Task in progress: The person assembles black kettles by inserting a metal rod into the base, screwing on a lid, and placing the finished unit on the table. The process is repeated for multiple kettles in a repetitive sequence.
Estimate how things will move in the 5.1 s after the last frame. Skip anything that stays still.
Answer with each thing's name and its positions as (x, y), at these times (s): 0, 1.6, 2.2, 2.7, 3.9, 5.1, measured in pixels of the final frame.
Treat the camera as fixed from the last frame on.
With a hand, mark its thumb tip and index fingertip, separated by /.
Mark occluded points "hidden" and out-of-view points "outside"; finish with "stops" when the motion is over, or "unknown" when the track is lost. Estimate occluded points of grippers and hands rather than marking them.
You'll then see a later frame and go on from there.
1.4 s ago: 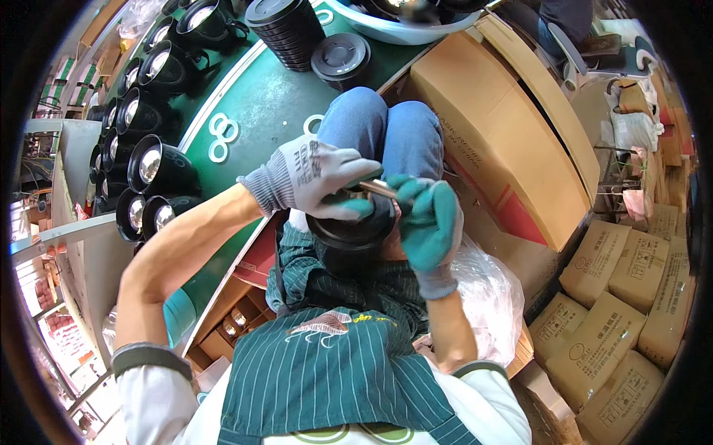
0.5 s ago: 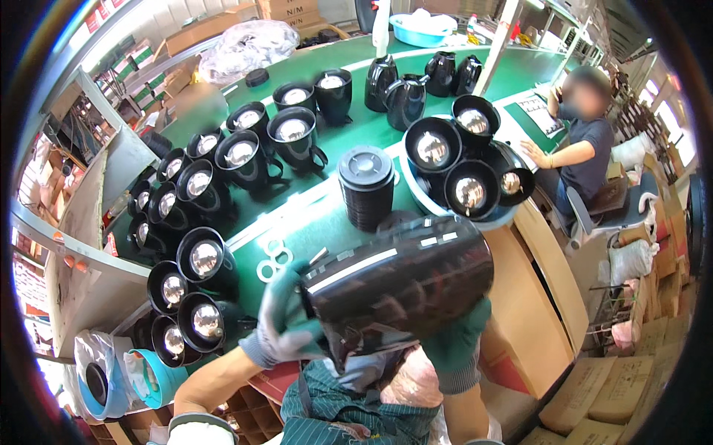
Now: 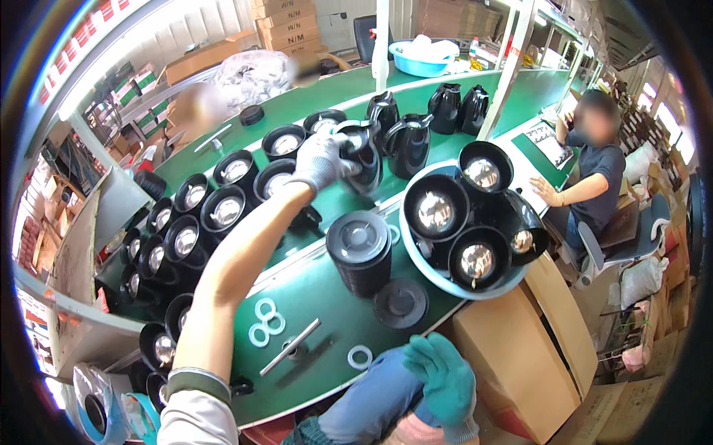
black kettle: (324, 123) (361, 435) (298, 374) (313, 389) outside (362, 443)
round black base lid: (400, 301) (400, 301) (397, 304) (395, 348) outside outside
left hand: (354, 171)/(347, 144) (299, 434)/(298, 402) (310, 407)/(309, 387) (325, 411)/(327, 389) (340, 429)/(350, 403) (342, 409)/(347, 398)
right hand: (466, 367)/(432, 337) outside/(414, 436) (382, 330)/(409, 293) (378, 386)/(400, 339) outside/(445, 431) outside/(433, 425)

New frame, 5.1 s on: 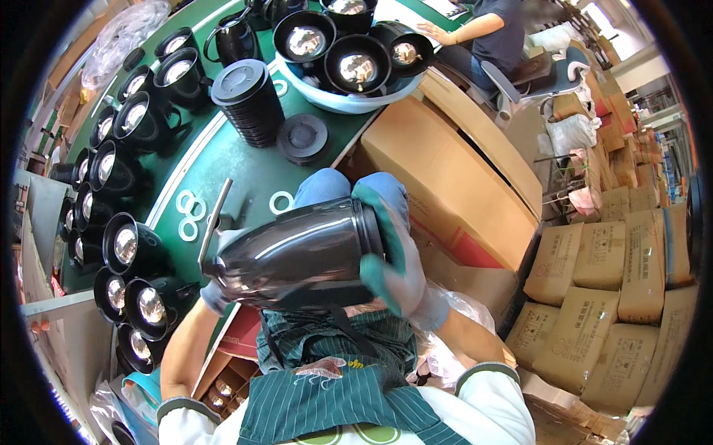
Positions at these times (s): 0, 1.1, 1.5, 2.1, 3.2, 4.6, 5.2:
metal T-handle wrench: (215, 220) (215, 220) (215, 220) (215, 220) (350, 243) (365, 257) (357, 257)
black kettle: (295, 258) (295, 270) (294, 269) (316, 264) (338, 288) stops
round black base lid: (370, 234) (369, 259) (366, 254) (389, 250) (340, 282) stops
left hand: (274, 247)/(276, 235) (253, 259)/(253, 246) (244, 256)/(248, 242) (281, 274)/(277, 229) (328, 276)/(339, 234) (398, 220)/(394, 221) (439, 249)/(431, 260)
right hand: (350, 278)/(359, 203) (362, 292)/(365, 215) (377, 278)/(366, 212) (408, 234)/(376, 216) (430, 240)/(396, 213) (376, 362)/(388, 349) (302, 349)/(293, 327)

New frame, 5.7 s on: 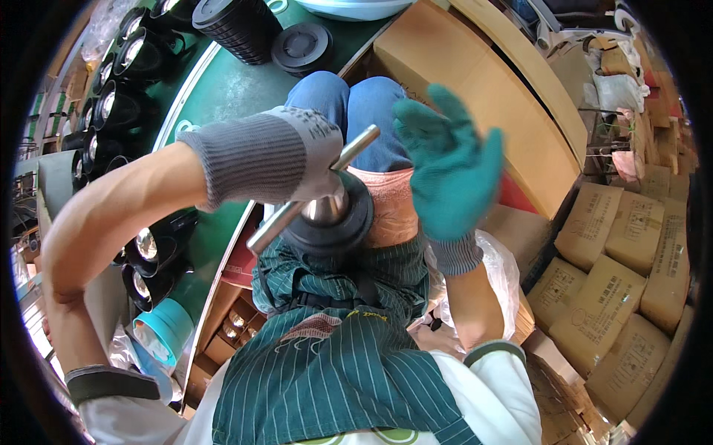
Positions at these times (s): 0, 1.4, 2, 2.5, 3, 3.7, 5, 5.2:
metal T-handle wrench: (315, 189) (217, 123) (209, 118) stops
black kettle: (329, 225) (347, 196) (296, 81) outside outside outside stops
black kettle: (190, 4) (190, 4) (190, 4) (190, 4) (190, 4) outside (254, 155) (260, 165)
round black base lid: (329, 214) (356, 181) hidden hidden hidden hidden hidden hidden
left hand: (328, 188)/(313, 171) (241, 138)/(212, 119) (248, 178)/(189, 118) outside outside (184, 9)/outside (242, 175)/(257, 157) (269, 180)/(259, 146)
right hand: (465, 130)/(424, 111) (355, 250)/(376, 178) (395, 65)/(329, 61) (341, 25)/(295, 39) (450, 57)/(395, 32) (418, 47)/(366, 39) (288, 188)/(276, 151) (272, 143)/(256, 100)

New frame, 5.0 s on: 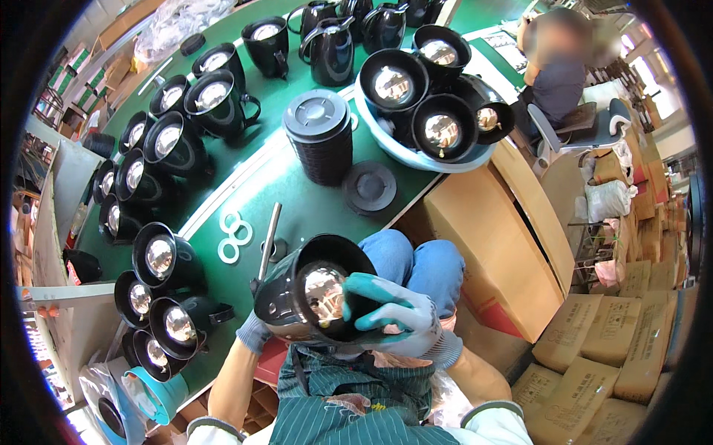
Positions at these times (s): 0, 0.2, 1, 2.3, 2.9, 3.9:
black kettle: (314, 291) (303, 287) (306, 283) (350, 319) (359, 328) (359, 324)
round black base lid: (369, 186) (369, 186) (367, 197) (431, 313) (432, 321) (436, 322)
left hand: (288, 297)/(301, 280) (311, 305)/(303, 268) (322, 308)/(309, 271) (306, 319)/(303, 299) (300, 327)/(308, 310) (316, 322)/(320, 305)
right hand: (365, 345)/(365, 321) (357, 308)/(350, 267) (361, 227)/(375, 186) (423, 335)/(423, 271) (427, 319)/(412, 290) (430, 314)/(411, 286)

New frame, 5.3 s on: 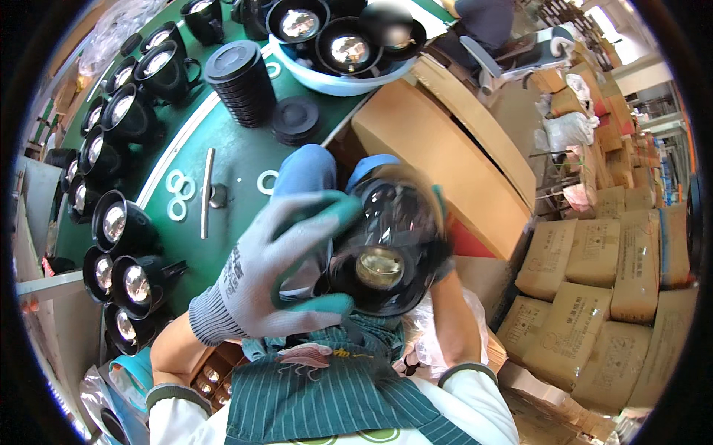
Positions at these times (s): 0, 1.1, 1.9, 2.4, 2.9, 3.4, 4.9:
metal T-handle wrench: (208, 194) (346, 219) (337, 218) (328, 211) (353, 204) (319, 222) (214, 197)
black kettle: (387, 241) (330, 279) (330, 279) (330, 279) (330, 279) (330, 279) outside
left hand: (328, 319)/(344, 225) (338, 265)/(327, 212) (369, 201)/(368, 203) (383, 202)/(383, 179) (353, 258)/(317, 253) (340, 264)/(306, 218) (201, 37)/(183, 11)
right hand: (432, 193)/(386, 181) (363, 174)/(333, 173) (359, 337)/(371, 321) (316, 340)/(305, 315) (374, 199)/(371, 178) (351, 165)/(354, 192) (340, 86)/(293, 87)

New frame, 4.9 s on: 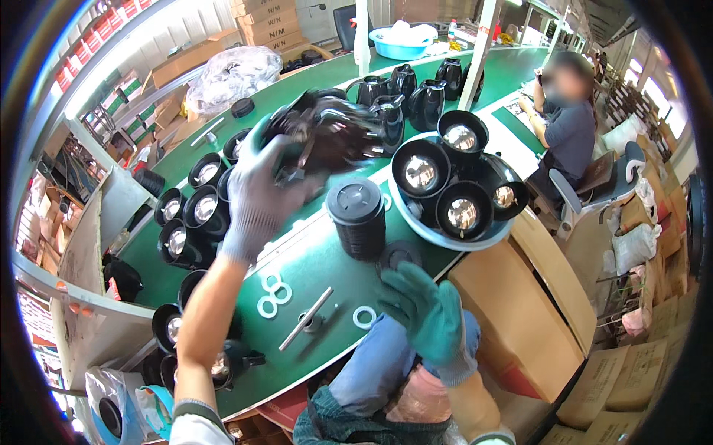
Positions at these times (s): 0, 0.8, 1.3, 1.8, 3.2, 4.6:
black kettle: (321, 136) (345, 145) stops
black kettle: hidden (321, 106) (316, 82) (378, 345) (342, 351) (375, 359)
round black base lid: (399, 258) (399, 258) (399, 258) (399, 258) (380, 345) (436, 361)
left hand: (320, 185)/(301, 146) (309, 116)/(313, 107) (278, 109)/(282, 85) (283, 355)/(276, 331) (344, 368)/(347, 341) (352, 371)/(359, 342)
right hand: (448, 283)/(404, 264) (482, 308)/(448, 294) (405, 273)/(419, 214) (391, 395)/(398, 373) (384, 397)/(377, 338) (427, 408)/(443, 341)

